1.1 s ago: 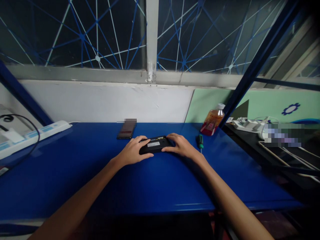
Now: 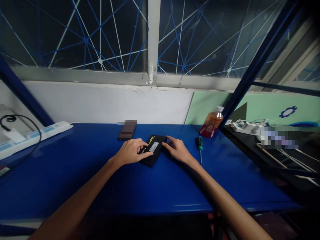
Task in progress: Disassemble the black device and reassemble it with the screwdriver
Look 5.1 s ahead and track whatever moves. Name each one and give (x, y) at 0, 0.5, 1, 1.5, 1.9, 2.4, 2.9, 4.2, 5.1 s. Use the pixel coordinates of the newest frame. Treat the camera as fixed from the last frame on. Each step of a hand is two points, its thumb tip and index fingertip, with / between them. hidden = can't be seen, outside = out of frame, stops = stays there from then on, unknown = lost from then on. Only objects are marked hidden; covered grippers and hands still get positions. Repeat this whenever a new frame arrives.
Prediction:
left hand: (152, 153)/(148, 147) (150, 160)/(152, 138) (148, 164)/(150, 136) (148, 172)/(152, 140) (147, 169)/(151, 140) (147, 171)/(152, 139) (147, 169)/(151, 139) (147, 171)/(151, 138) (150, 169)/(152, 139)
right hand: (163, 143)/(163, 138) (158, 146)/(160, 141) (160, 147)/(160, 145) (160, 147)/(162, 141) stops

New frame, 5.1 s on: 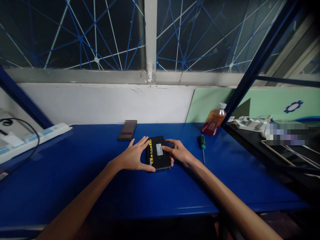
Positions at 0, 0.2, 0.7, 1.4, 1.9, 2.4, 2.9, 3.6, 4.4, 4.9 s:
black box-shaped device with white label: (159, 153) (157, 155) (157, 154) (158, 153) (157, 154) (157, 154) (156, 156) (152, 156) (148, 150) (146, 150)
green and black screwdriver: (203, 146) (203, 146) (203, 146) (203, 146) (203, 146) (203, 146) (203, 146) (203, 146) (195, 134) (192, 132)
left hand: (152, 170)/(152, 139) (149, 171)/(152, 140) (149, 173)/(152, 140) (149, 174)/(152, 140) (149, 173)/(152, 140) (149, 173)/(153, 141) (147, 173)/(153, 141) (166, 168)/(159, 147) (151, 158)/(156, 145) (154, 159)/(158, 145)
right hand: (161, 146)/(163, 140) (161, 147)/(162, 141) (161, 147)/(162, 141) (161, 147)/(162, 140) (161, 147)/(162, 141) (160, 147)/(158, 147) (160, 150)/(159, 154) (194, 129)/(197, 128) stops

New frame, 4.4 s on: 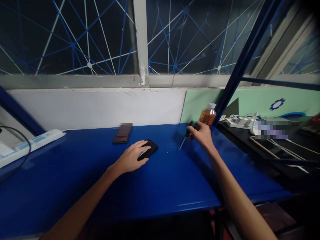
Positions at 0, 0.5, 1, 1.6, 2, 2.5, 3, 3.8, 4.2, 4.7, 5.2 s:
black box-shaped device with white label: (143, 152) (141, 152) (142, 158) (140, 158) (140, 158) (141, 158) (140, 159) (140, 157) (139, 158) (140, 153) (140, 152)
green and black screwdriver: (188, 133) (185, 132) (184, 132) (172, 138) (171, 138) (170, 138) (170, 139) (173, 137) (174, 134) (174, 131) (174, 131)
left hand: (147, 159)/(151, 147) (149, 160)/(153, 146) (154, 162)/(157, 150) (158, 158)/(160, 157) (157, 157)/(160, 157) (156, 156)/(159, 158) (156, 155)/(158, 157) (160, 166)/(159, 149) (158, 166)/(158, 147) (157, 160)/(155, 140) (156, 158)/(154, 140)
right hand: (189, 127)/(189, 129) (187, 127)/(188, 127) (186, 126)/(188, 126) (174, 130)/(177, 131) (173, 131)/(176, 131) (173, 131)/(176, 130) (173, 130)/(175, 127) (174, 131)/(178, 125) (177, 129)/(180, 124) (177, 127)/(182, 124) (177, 128)/(183, 124)

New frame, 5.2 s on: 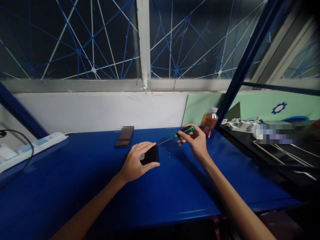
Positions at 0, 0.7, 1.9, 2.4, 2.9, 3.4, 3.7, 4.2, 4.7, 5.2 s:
black box-shaped device with white label: (142, 157) (142, 157) (138, 162) (138, 162) (140, 160) stops
green and black screwdriver: (177, 136) (177, 138) (176, 147) (176, 150) (177, 150) (178, 150) (179, 149) (178, 147) (178, 149) (177, 149)
left hand: (159, 163)/(157, 144) (159, 165)/(157, 144) (160, 172)/(159, 149) (161, 175)/(159, 152) (161, 172)/(160, 152) (162, 169)/(161, 150) stops
right hand: (180, 132)/(185, 128) (179, 131)/(184, 131) (183, 138)/(185, 147) (179, 144)/(185, 151) (179, 148)/(184, 149) (179, 150)/(184, 148) (179, 147)/(185, 149) (178, 144)/(187, 147) (182, 144)/(187, 151) (181, 145)/(187, 151)

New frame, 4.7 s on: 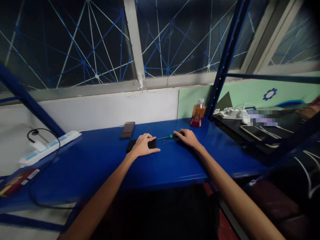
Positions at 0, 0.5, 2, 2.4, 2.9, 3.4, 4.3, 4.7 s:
right hand: (175, 132)/(180, 138) (174, 133)/(180, 137) (173, 134)/(180, 138) (173, 138)/(178, 135) (173, 137)/(176, 134) (173, 134)/(176, 137) (172, 139)/(176, 138) (172, 133)/(177, 139)

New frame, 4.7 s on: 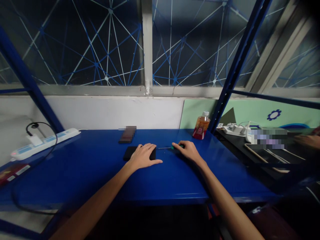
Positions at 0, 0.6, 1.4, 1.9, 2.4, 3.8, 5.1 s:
green and black screwdriver: (173, 147) (181, 146) (176, 148) (176, 147) (175, 148) (174, 151) (174, 154)
left hand: (161, 161)/(158, 146) (161, 161)/(158, 146) (161, 152)/(159, 153) (159, 151)/(160, 152) (159, 151)/(161, 153) (158, 162)/(159, 146) (158, 161)/(160, 146)
right hand: (174, 143)/(178, 150) (182, 139)/(186, 146) (176, 140)/(183, 151) (177, 140)/(184, 150) (176, 140)/(181, 150) (174, 144)/(182, 154) (176, 152)/(182, 155)

